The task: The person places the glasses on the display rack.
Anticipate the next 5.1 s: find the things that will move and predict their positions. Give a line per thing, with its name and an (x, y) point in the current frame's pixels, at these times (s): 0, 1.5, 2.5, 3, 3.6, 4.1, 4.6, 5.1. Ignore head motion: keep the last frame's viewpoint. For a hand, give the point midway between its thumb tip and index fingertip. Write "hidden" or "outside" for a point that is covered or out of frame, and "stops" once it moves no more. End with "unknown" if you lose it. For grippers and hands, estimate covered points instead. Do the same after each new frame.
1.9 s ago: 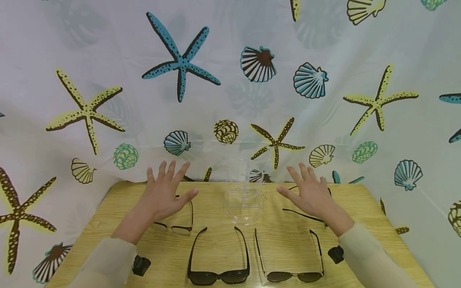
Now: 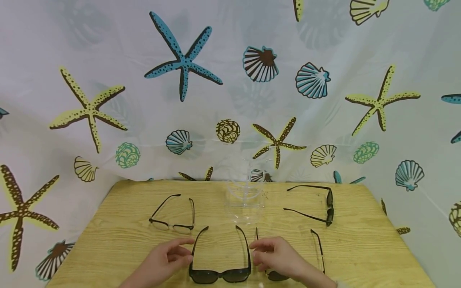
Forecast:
thick black-framed sunglasses: (220, 275) (222, 273) (236, 248) (242, 233) (243, 217) (245, 209) (245, 202) (246, 200)
left hand: (186, 237) (188, 241) (202, 219) (208, 206) (210, 195) (212, 190) (214, 185) (214, 184)
right hand: (237, 239) (234, 243) (246, 223) (250, 210) (251, 197) (251, 190) (250, 186) (251, 185)

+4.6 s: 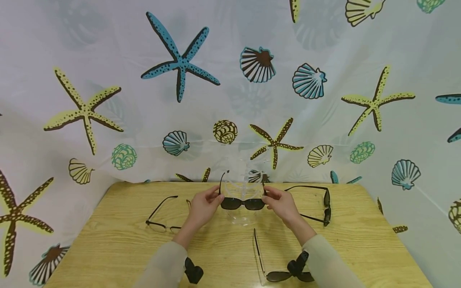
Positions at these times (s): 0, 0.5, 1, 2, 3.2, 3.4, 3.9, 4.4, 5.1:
left hand: (211, 186) (212, 185) (212, 185) (212, 185) (224, 209) (233, 219) (246, 239) (251, 248) (251, 251)
right hand: (248, 187) (249, 186) (248, 186) (248, 187) (275, 199) (281, 206) (293, 230) (299, 240) (297, 248)

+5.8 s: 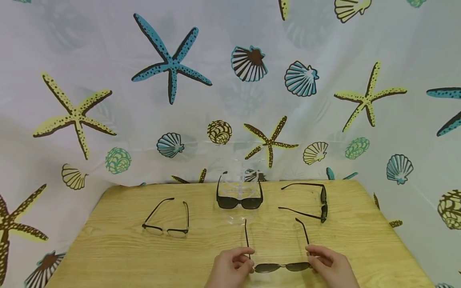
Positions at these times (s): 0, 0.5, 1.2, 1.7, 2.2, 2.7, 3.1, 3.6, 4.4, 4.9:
metal aviator sunglasses: (282, 266) (265, 246) (250, 218) (242, 204) (241, 197) (241, 193) stops
left hand: (241, 246) (225, 227) (214, 201) (209, 190) (207, 183) (207, 180) stops
right hand: (287, 241) (272, 222) (258, 200) (251, 192) (249, 185) (248, 182) stops

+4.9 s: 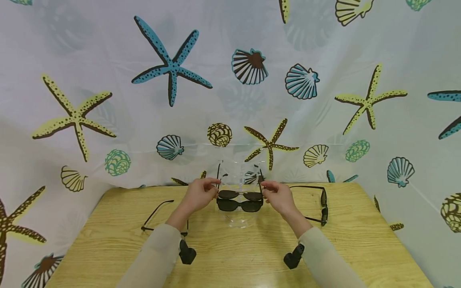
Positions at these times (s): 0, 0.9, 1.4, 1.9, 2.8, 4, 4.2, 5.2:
clear-lens half-rim eyeglasses: (154, 230) (154, 230) (154, 230) (154, 230) (154, 230) (167, 233) (168, 233) (191, 233)
left hand: (209, 180) (192, 181) (166, 190) (145, 200) (144, 211) (148, 209) (150, 207) (169, 202)
right hand: (248, 183) (248, 181) (224, 196) (204, 208) (182, 219) (181, 216) (184, 214) (209, 207)

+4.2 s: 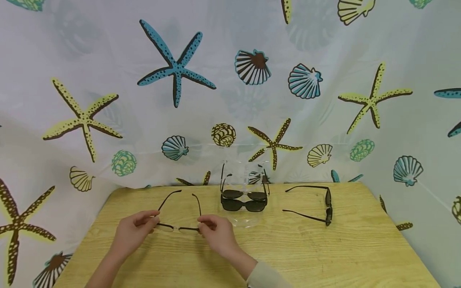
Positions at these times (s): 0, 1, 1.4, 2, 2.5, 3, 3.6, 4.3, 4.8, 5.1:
clear-lens half-rim eyeglasses: (176, 228) (201, 221) (212, 222) (231, 217) (237, 203) (240, 193) (242, 183) stops
left hand: (155, 207) (174, 201) (185, 200) (201, 198) (206, 187) (209, 180) (211, 171) (215, 167) stops
right hand: (189, 214) (214, 206) (225, 208) (243, 203) (248, 190) (248, 182) (249, 171) stops

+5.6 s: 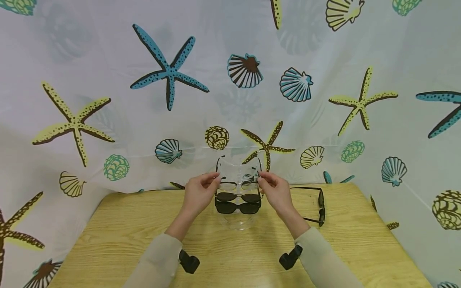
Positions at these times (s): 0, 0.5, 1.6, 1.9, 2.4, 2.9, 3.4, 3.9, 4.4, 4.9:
left hand: (210, 173) (210, 172) (203, 182) (227, 192) (261, 204) (288, 215) (295, 212) (286, 209) (278, 205) (276, 203)
right hand: (244, 173) (244, 172) (264, 174) (276, 175) (293, 174) (300, 177) (300, 181) (299, 186) (299, 189) (306, 190)

